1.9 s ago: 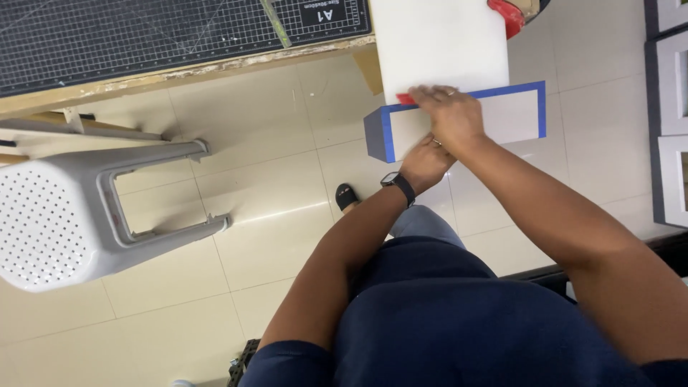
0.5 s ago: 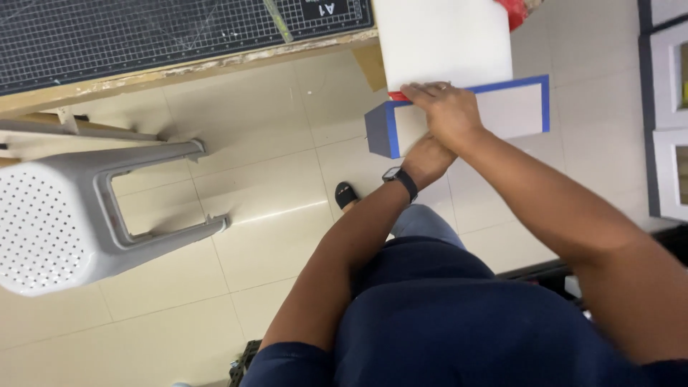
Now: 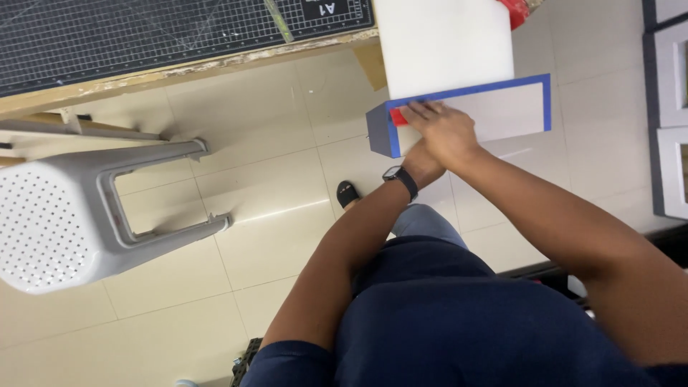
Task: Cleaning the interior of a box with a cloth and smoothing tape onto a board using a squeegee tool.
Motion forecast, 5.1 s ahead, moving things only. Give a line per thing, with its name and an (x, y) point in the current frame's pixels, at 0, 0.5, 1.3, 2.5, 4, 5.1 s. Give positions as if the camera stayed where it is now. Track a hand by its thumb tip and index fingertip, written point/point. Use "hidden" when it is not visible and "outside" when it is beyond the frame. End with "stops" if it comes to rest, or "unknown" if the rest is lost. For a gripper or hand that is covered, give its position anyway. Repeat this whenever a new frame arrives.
red plastic squeegee: (401, 115) (479, 73) (471, 79) (427, 94) (449, 86) (459, 74)
cardboard box with blue taped edges: (467, 116) (467, 117) (462, 120) (467, 122) (487, 99) (486, 86)
left hand: (459, 149)/(466, 144) (404, 162)/(372, 101) (401, 167)/(375, 98) (401, 166)/(378, 97) outside outside
right hand: (445, 127)/(453, 103) (485, 90)/(496, 58) (470, 102)/(474, 72) (436, 112)/(437, 81) (436, 91)/(465, 68) (444, 64)/(484, 71)

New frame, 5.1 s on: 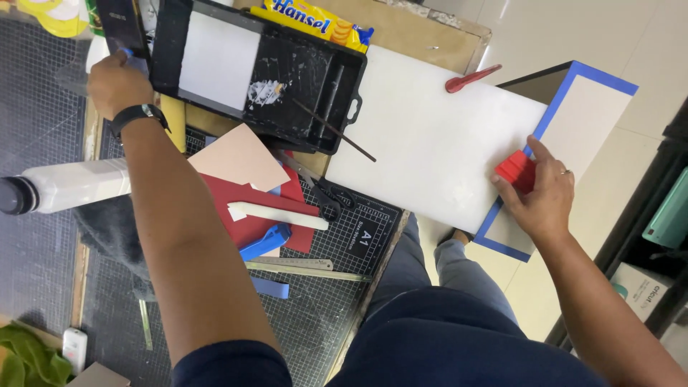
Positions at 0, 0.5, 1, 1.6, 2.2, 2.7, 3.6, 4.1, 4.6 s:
red plastic squeegee: (516, 172) (518, 173) (556, 129) (524, 140) (515, 176) (515, 199) (514, 194) (511, 196) (503, 212)
cardboard box with blue taped edges: (554, 159) (558, 159) (550, 169) (556, 173) (562, 182) stops
left hand: (118, 75)/(127, 51) (88, 69)/(80, 44) (478, 257)/(441, 231) (543, 248)/(460, 241) stops
right hand: (495, 179)/(531, 142) (499, 182)/(531, 141) (572, 136)/(574, 109) (549, 163)/(521, 144) (531, 183)/(514, 175) (546, 191)/(517, 185) (543, 167)/(508, 189) (540, 167)/(507, 191) (529, 185)/(499, 208)

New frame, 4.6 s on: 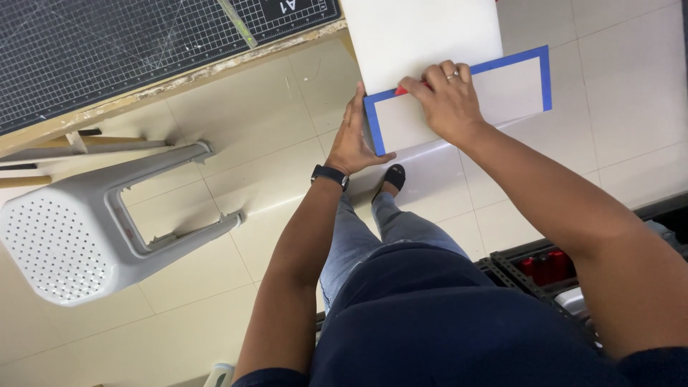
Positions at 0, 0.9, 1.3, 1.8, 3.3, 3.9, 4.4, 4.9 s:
red plastic squeegee: (402, 90) (383, 89) (382, 97) (379, 100) (484, 58) (362, 97) (408, 70) (470, 57)
cardboard box with blue taped edges: (458, 102) (456, 101) (457, 104) (455, 107) (451, 101) (447, 101) (432, 106) (429, 106)
left hand: (395, 157)/(357, 82) (396, 158)/(357, 84) (396, 157)/(358, 85) (395, 158)/(356, 85) (390, 160)/(353, 86) (383, 156)/(350, 91) (369, 162)/(338, 93) (366, 164)/(333, 97)
right hand: (438, 86)/(404, 82) (410, 90)/(385, 85) (409, 94)/(383, 91) (405, 94)/(381, 91) (471, 83)/(485, 57) (384, 110)/(379, 83) (414, 94)/(413, 65) (459, 87)/(467, 56)

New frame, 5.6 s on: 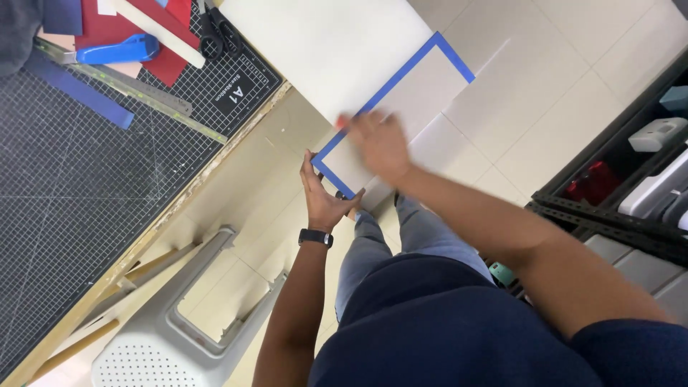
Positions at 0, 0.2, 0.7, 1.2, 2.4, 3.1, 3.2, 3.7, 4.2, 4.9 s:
red plastic squeegee: (344, 123) (421, 44) (403, 67) (403, 65) (399, 71) (433, 38) (403, 66) (400, 68) (438, 17) (432, 15)
left hand: (363, 191)/(306, 151) (369, 193)/(301, 151) (417, 137)/(418, 109) (414, 136)/(418, 110) (410, 138)/(408, 124) stops
right hand: (372, 125)/(351, 110) (443, 57)/(426, 37) (431, 59)/(406, 62) (431, 62)/(407, 60) (430, 79)/(413, 47) (442, 62)/(439, 24) (430, 78)/(418, 43) (426, 69)/(410, 40) (454, 40)/(449, 1) (450, 48)/(442, 7)

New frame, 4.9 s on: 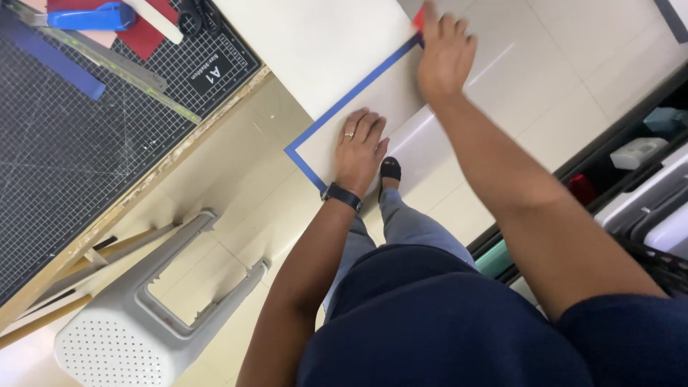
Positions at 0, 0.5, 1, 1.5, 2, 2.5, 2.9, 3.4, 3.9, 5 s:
red plastic squeegee: (420, 19) (424, 43) (412, 42) (394, 57) (332, 109) (398, 55) (429, 24) (425, 39) (364, 85) (372, 67)
cardboard box with blue taped edges: (368, 112) (369, 119) (367, 113) (365, 116) (372, 112) (366, 117) (368, 116) (367, 118) (367, 119) (400, 90)
left hand: (385, 141)/(384, 124) (386, 139)/(385, 122) (385, 141)/(384, 124) (340, 187)/(286, 142) (339, 185)/(281, 139) (334, 189)/(280, 142) (335, 190)/(281, 144) (335, 189)/(281, 143) (334, 188)/(280, 142) (366, 168)/(312, 120)
right hand: (435, 54)/(430, 12) (433, 55)/(437, 17) (422, 61)/(425, 25) (405, 80)/(402, 40) (360, 117)/(345, 84) (410, 78)/(407, 39) (434, 48)/(440, 7) (431, 58)/(438, 19) (381, 95)/(375, 67) (385, 89)/(381, 54)

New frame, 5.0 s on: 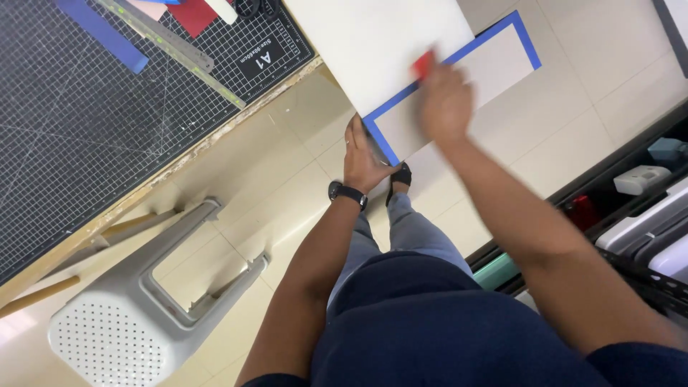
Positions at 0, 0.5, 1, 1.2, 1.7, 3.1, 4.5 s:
red plastic squeegee: (424, 65) (484, 42) (375, 112) (379, 101) (381, 111) (368, 115) (468, 30)
cardboard box with blue taped edges: (451, 90) (451, 91) (451, 89) (453, 89) (454, 91) (450, 93) (416, 107)
left hand: (404, 166)/(356, 112) (402, 164)/(358, 111) (405, 164)/(361, 112) (405, 162)/(360, 112) (404, 163)/(360, 113) (390, 155)/(360, 118) (375, 181)/(329, 130)
right hand: (433, 88)/(435, 52) (470, 63)/(486, 36) (386, 116)/(382, 92) (403, 101)/(379, 92) (404, 103)/(380, 100) (386, 125)/(382, 95) (462, 59)/(472, 27)

